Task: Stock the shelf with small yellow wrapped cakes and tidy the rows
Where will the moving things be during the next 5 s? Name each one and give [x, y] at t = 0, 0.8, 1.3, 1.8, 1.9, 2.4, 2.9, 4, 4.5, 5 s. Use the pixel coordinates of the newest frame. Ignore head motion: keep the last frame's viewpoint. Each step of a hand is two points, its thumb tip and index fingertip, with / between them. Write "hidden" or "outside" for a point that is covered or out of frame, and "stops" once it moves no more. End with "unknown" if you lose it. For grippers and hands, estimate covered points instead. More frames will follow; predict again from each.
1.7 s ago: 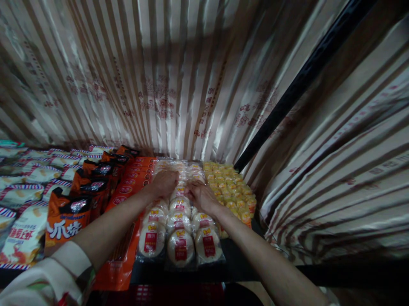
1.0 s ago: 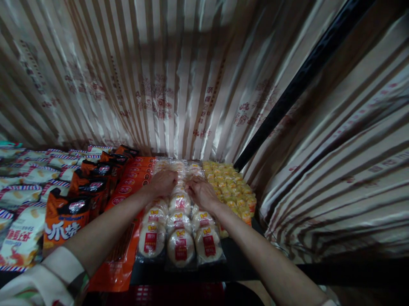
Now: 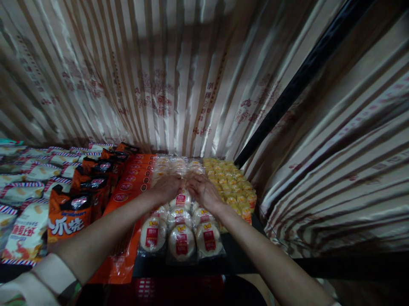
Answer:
round rice cracker pack with red label: [180, 219] [180, 219] [180, 219] [180, 219] [180, 219] [180, 219] [179, 217] [181, 211] stops
right hand: [189, 187]/[187, 188] [183, 205]/[185, 208] [184, 206]/[186, 209] [185, 206]/[187, 209] [186, 205]/[187, 207] [189, 205]/[187, 212] [188, 201]/[186, 206] [190, 199]/[187, 202] [190, 196]/[188, 197] [190, 194]/[188, 196]

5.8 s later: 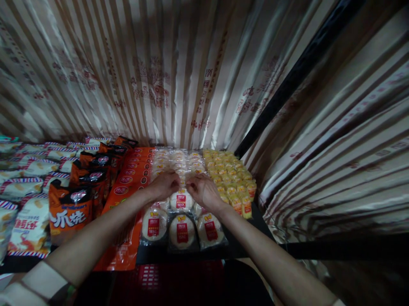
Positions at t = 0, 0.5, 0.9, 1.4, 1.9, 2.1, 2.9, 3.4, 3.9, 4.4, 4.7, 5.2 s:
round rice cracker pack with red label: [182, 232] [182, 232] [182, 232] [182, 232] [180, 233] [180, 233] [181, 226] [182, 222] [181, 219] [182, 215] stops
left hand: [177, 187]/[179, 187] [176, 185]/[177, 187] [175, 185]/[176, 187] [177, 184]/[177, 186] [177, 211]/[174, 211] [174, 209]/[172, 209] [175, 206]/[174, 208] [177, 202]/[175, 204] [176, 200]/[174, 203] [154, 195]/[156, 194] [155, 207]/[155, 196] [178, 217]/[181, 216]
right hand: [190, 185]/[188, 187] [188, 187]/[187, 186] [182, 207]/[187, 213] [181, 208]/[185, 210] [185, 219]/[188, 221] [184, 241]/[184, 241] [182, 243]/[180, 240] [190, 215]/[188, 198] [189, 199]/[187, 199] [191, 197]/[188, 198] stops

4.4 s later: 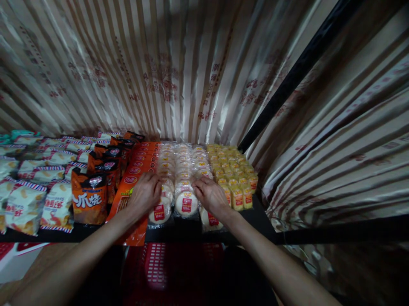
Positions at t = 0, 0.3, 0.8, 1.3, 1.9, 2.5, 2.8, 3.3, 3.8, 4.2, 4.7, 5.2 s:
left hand: [161, 183]/[163, 183] [162, 194]/[162, 185] [183, 203]/[185, 203] [184, 196]/[184, 200] [193, 166]/[193, 170] [195, 143]/[195, 147] [194, 146]/[195, 149] [194, 146]/[194, 148] [193, 145]/[195, 145] [195, 148]/[196, 150] stops
right hand: [195, 186]/[192, 188] [194, 186]/[192, 186] [194, 186]/[191, 187] [194, 185]/[191, 187] [207, 158]/[202, 158] [204, 147]/[200, 146] [202, 148]/[200, 146] [205, 145]/[202, 146] [204, 148]/[201, 150] stops

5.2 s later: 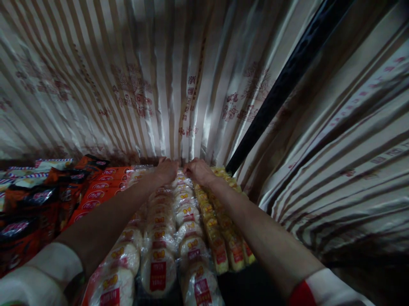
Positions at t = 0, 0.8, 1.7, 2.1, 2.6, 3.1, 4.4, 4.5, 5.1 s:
left hand: [174, 171]/[176, 173] [173, 176]/[175, 178] [175, 177]/[176, 179] [176, 176]/[176, 178] [175, 176]/[177, 177] [177, 187]/[174, 189] [176, 185]/[176, 187] stops
right hand: [186, 174]/[184, 174] [187, 181]/[185, 181] [188, 177]/[186, 179] [188, 185]/[187, 189] [189, 188]/[187, 190] [189, 187]/[187, 190] [186, 195]/[186, 198] [186, 202]/[186, 203] [189, 196]/[189, 200]

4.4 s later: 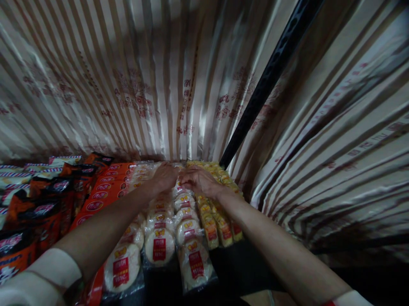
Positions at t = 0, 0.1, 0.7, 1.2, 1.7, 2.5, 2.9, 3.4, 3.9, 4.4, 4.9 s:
left hand: [175, 177]/[175, 179] [174, 177]/[175, 179] [175, 176]/[175, 178] [176, 185]/[175, 187] [174, 185]/[174, 188] [176, 187]/[175, 188] [181, 198]/[178, 202] stops
right hand: [184, 185]/[184, 188] [184, 191]/[183, 192] [186, 186]/[186, 190] [187, 186]/[187, 188] [185, 192]/[186, 197] [190, 205]/[189, 208] [187, 200]/[188, 201] [188, 198]/[188, 199] [189, 203]/[189, 207] [188, 217]/[189, 217] [187, 215]/[190, 215]

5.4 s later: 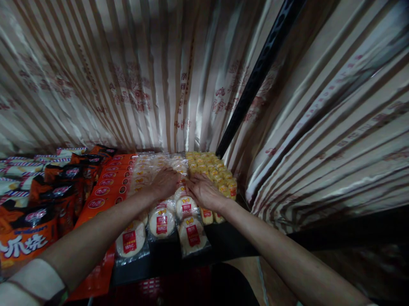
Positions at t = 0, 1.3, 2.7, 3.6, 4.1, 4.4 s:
round rice cracker pack with red label: [192, 235] [192, 235] [192, 225] [188, 229] [185, 232] [185, 232]
left hand: [179, 184]/[177, 185] [182, 194]/[183, 193] [189, 249]/[196, 235] [196, 262]/[197, 236] [173, 231]/[182, 222] [164, 183]/[163, 171]
right hand: [185, 191]/[188, 190] [191, 210]/[194, 212] [190, 203]/[189, 201] [172, 198]/[172, 185] [173, 196]/[172, 184] [171, 198]/[169, 183]

